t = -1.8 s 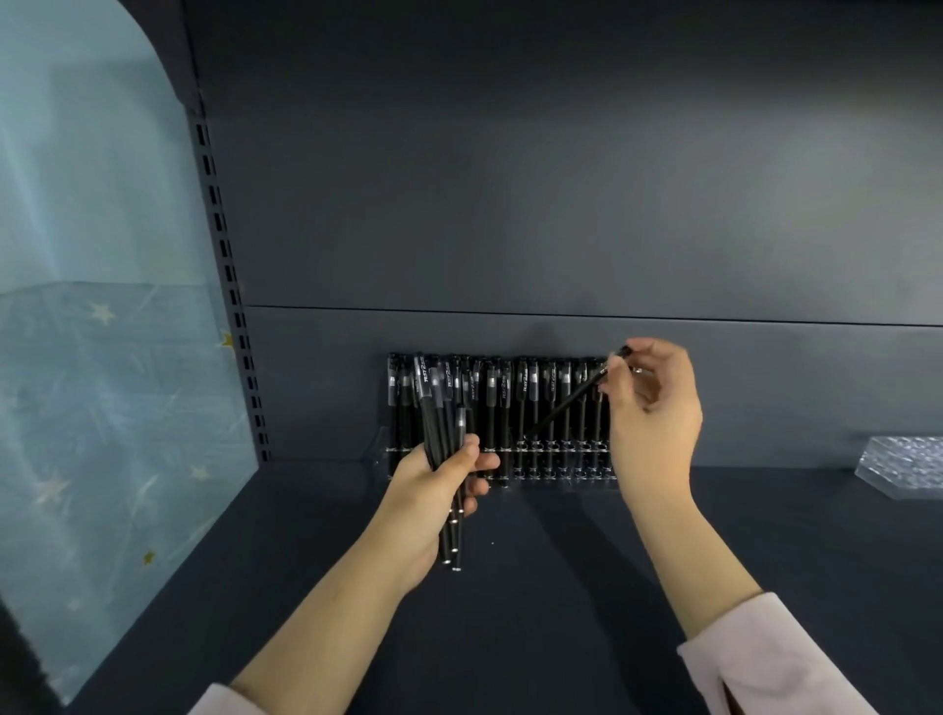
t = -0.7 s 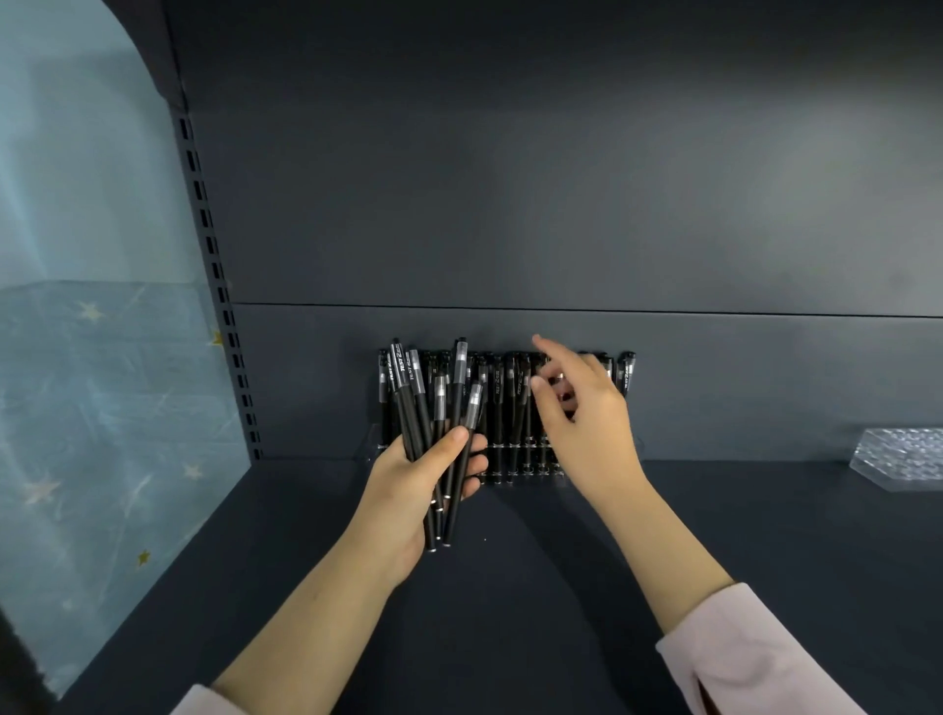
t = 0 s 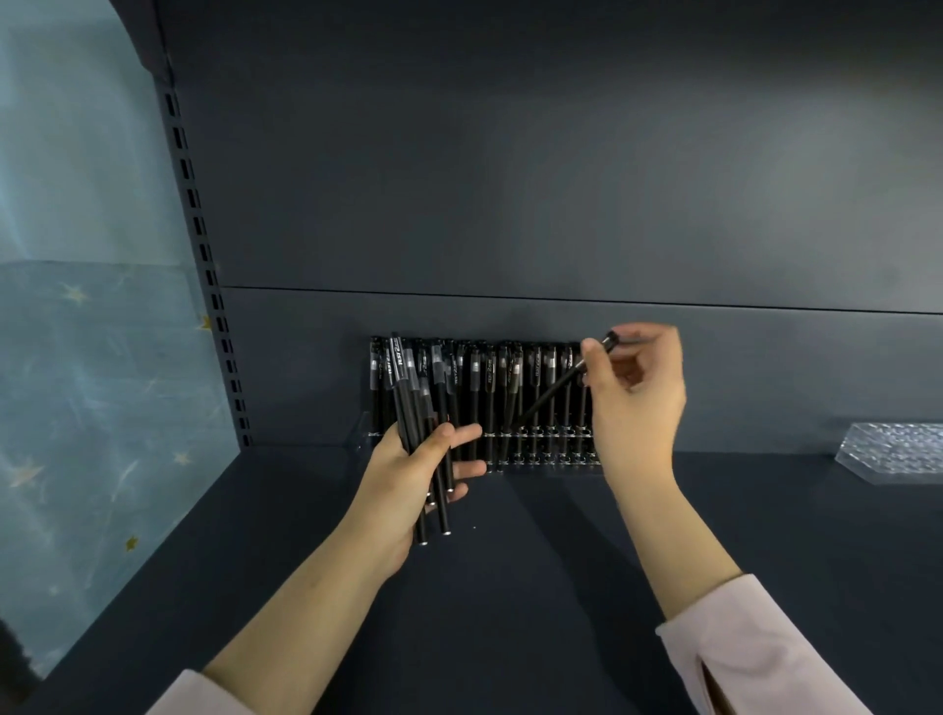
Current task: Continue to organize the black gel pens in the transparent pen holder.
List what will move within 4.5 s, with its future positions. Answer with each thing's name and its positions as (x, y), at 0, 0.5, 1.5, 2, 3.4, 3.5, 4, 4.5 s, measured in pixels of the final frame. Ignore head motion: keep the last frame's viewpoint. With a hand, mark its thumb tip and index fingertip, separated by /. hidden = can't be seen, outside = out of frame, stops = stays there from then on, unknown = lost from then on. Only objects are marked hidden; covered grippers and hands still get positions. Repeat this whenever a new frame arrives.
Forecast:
bunch of black gel pens: (421, 427) (431, 421) (450, 429) (444, 434) (452, 431) (454, 431) (460, 448) (474, 448)
black gel pen: hidden hidden (499, 420) (590, 379) hidden hidden hidden hidden
black gel pen: hidden hidden hidden hidden (485, 460) (486, 463) (604, 383) (587, 402)
left hand: (450, 420)/(452, 412) (457, 422)/(465, 411) (485, 428)/(498, 428) (471, 428)/(480, 426) (488, 435)/(503, 429) (491, 436)/(507, 432) (496, 444)/(484, 467) (499, 452)/(508, 450)
right hand: (593, 339)/(613, 333) (570, 355)/(581, 359) (517, 363)/(511, 346) (605, 347)/(625, 330) (496, 392)/(495, 390) (497, 398)/(499, 396) (643, 344)/(657, 333) (590, 358)/(597, 343)

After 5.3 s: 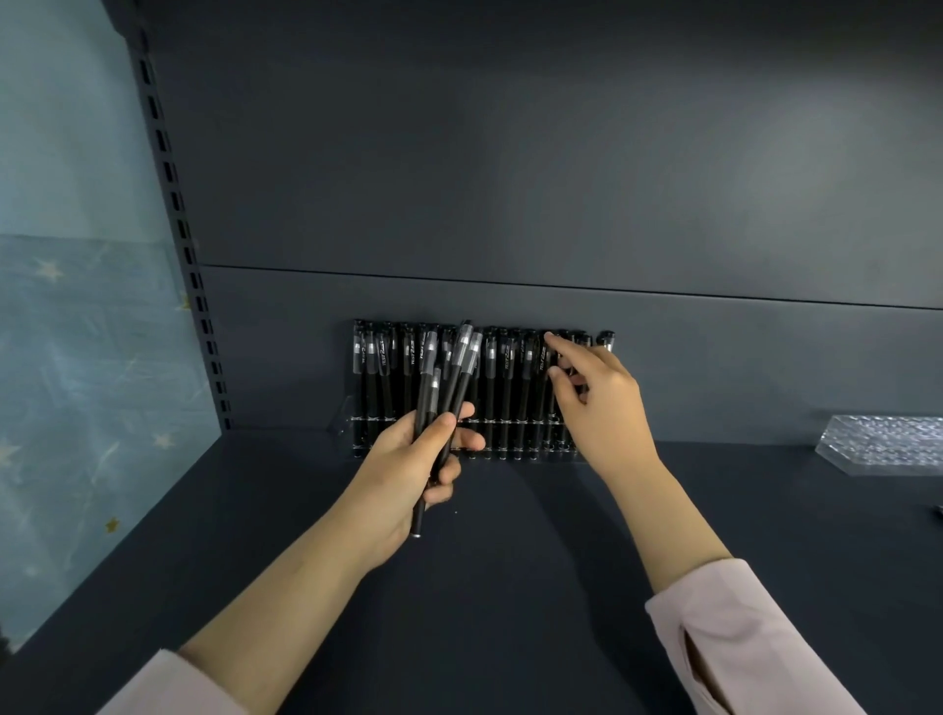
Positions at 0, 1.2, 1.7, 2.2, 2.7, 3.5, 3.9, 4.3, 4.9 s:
bunch of black gel pens: (441, 416) (450, 427) (458, 437) (458, 430) (451, 424) (450, 443) (459, 429) (462, 416) (461, 417)
black gel pen: hidden (591, 371) (567, 384) (560, 396) hidden hidden hidden hidden hidden
black gel pen: hidden hidden hidden hidden (488, 393) (624, 368) (602, 373) (580, 395) hidden
left hand: (453, 416)/(473, 410) (471, 431)/(490, 429) (478, 437)/(497, 442) (476, 435)/(495, 439) (477, 424)/(498, 435) (465, 423)/(480, 448) (465, 421)/(486, 444) (470, 425)/(487, 446) (468, 424)/(491, 437)
right hand: (557, 368)/(550, 330) (603, 340)/(621, 319) (571, 342)/(586, 337) (563, 368)/(569, 357) (491, 381)/(491, 379) (656, 337)/(681, 313) (621, 349)/(625, 302) (593, 363)/(584, 333) (525, 358)/(524, 332)

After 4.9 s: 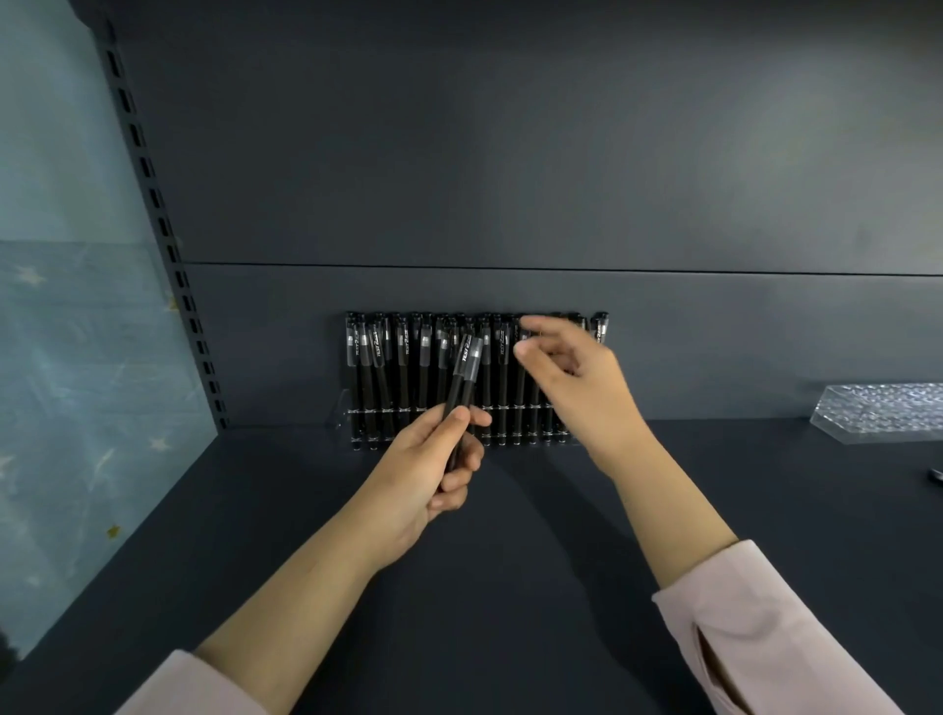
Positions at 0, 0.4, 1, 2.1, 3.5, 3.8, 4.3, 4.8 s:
black gel pen: hidden (480, 405) (633, 344) (602, 378) hidden hidden hidden hidden
black gel pen: hidden hidden (500, 396) (507, 377) (613, 370) (597, 376) stops
left hand: (466, 411)/(489, 423) (479, 417)/(504, 432) (504, 399)/(514, 409) (512, 384)/(523, 382) (539, 433)/(540, 390) (539, 435)/(540, 391) (538, 423)/(538, 383) (605, 399)/(592, 350)
right hand: (520, 342)/(518, 316) (494, 367)/(490, 358) (656, 308)/(679, 294) (601, 338)/(598, 307) (632, 333)/(634, 315) (604, 357)/(604, 318) (599, 366)/(604, 315) (709, 413)/(711, 364)

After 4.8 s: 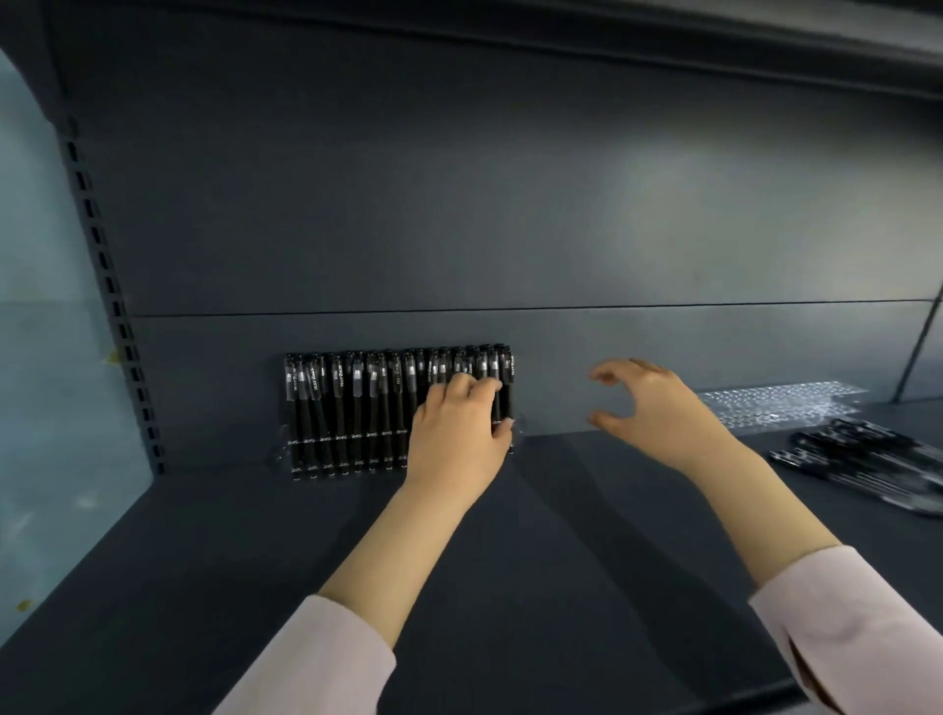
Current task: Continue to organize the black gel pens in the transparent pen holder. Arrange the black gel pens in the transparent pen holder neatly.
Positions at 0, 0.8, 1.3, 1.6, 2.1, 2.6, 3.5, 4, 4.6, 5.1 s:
pile of black gel pens: (872, 461) outside outside outside outside outside outside stops
bunch of clear-barrel gel pens: hidden hidden hidden (862, 487) (828, 490) (816, 478) (794, 426) (713, 407) (697, 420) (705, 420)
clear-barrel black gel pen: hidden hidden hidden hidden hidden hidden (817, 384) (768, 346) (749, 354) (720, 368)
left hand: (507, 409)/(496, 371) (851, 483)/(803, 450) (872, 471)/(799, 463) (892, 461)/(784, 437) (861, 469)/(788, 423) (843, 461)/(785, 436) (817, 403)/(803, 407) (722, 374)/(715, 383) (702, 387)/(695, 403) (712, 386)/(701, 394)
right hand: (589, 414)/(589, 376) (922, 481)/(903, 444) (883, 465)/(856, 437) (876, 448)/(851, 434) (866, 437)/(844, 431) (869, 434)/(847, 431) (828, 349)/(828, 342) (768, 318)/(777, 309) (747, 335)/(748, 321) (720, 358)/(711, 323)

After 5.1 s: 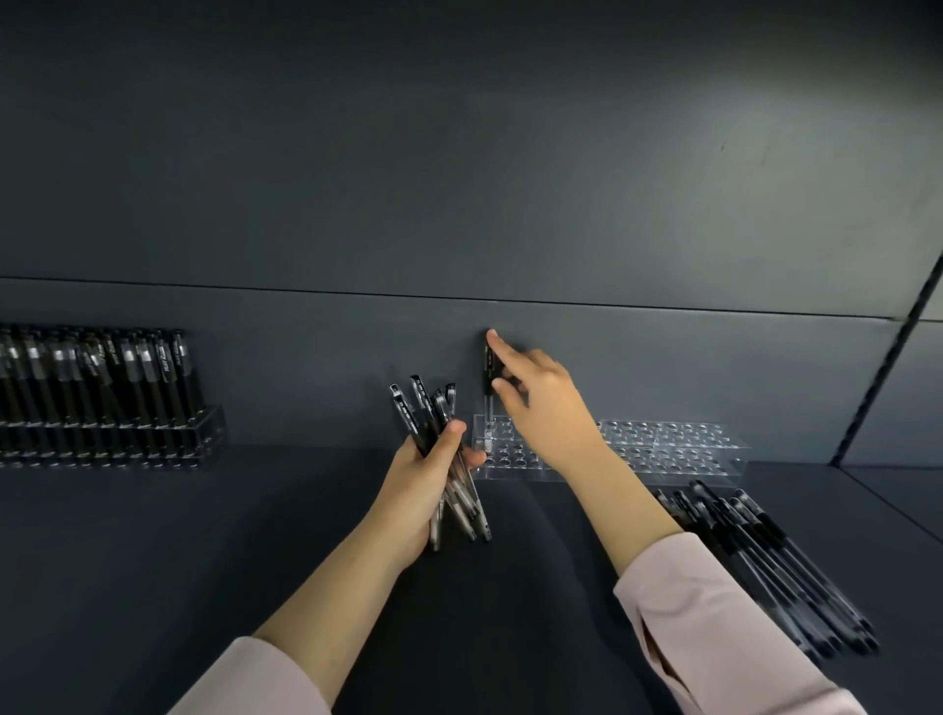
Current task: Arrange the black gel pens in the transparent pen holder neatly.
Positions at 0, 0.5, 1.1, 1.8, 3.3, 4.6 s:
clear-barrel black gel pen: hidden (482, 437) (565, 383) (515, 388) (503, 396) (503, 396)
clear-barrel black gel pen: hidden hidden hidden hidden (542, 406) (529, 386)
left hand: (458, 416)/(463, 422) (499, 432)/(496, 437) (456, 416)/(468, 424) (454, 419)/(459, 427) (470, 426)/(482, 430) (463, 420)/(475, 427)
right hand: (499, 377)/(491, 327) (492, 387)/(490, 376) (615, 338)/(612, 330) (545, 348)/(525, 329) (590, 368)/(605, 356) (531, 384)/(545, 326)

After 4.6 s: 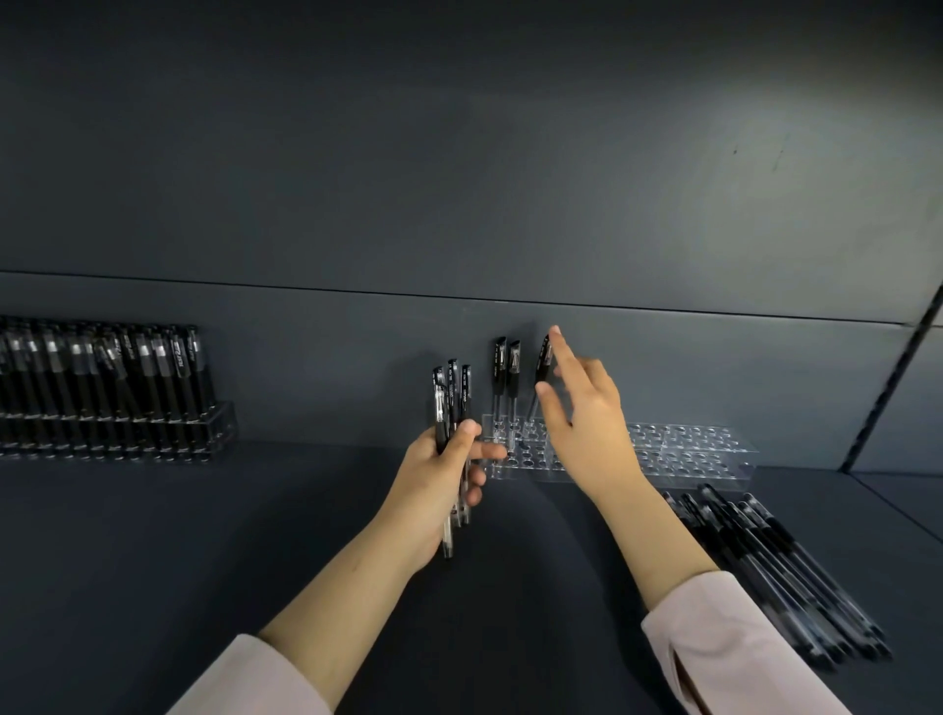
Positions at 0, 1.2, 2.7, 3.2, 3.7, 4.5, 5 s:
bunch of clear-barrel gel pens: (452, 450) (464, 447) (470, 449) (463, 447) (469, 457) (521, 449) (509, 452)
clear-barrel black gel pen: hidden hidden (573, 380) (548, 395) stops
clear-barrel black gel pen: hidden hidden hidden hidden (519, 394) (621, 371) (576, 384)
left hand: (473, 419)/(485, 427) (482, 421)/(498, 420) (494, 426)/(501, 429) (486, 423)/(497, 428) (502, 422)/(515, 430) (535, 413)/(541, 422) (521, 432)/(524, 436)
right hand: (541, 385)/(555, 327) (549, 380)/(550, 342) (588, 362)/(598, 332) (553, 386)/(557, 340) (520, 373)/(543, 352) (641, 355)/(666, 322) (592, 375)/(591, 334)

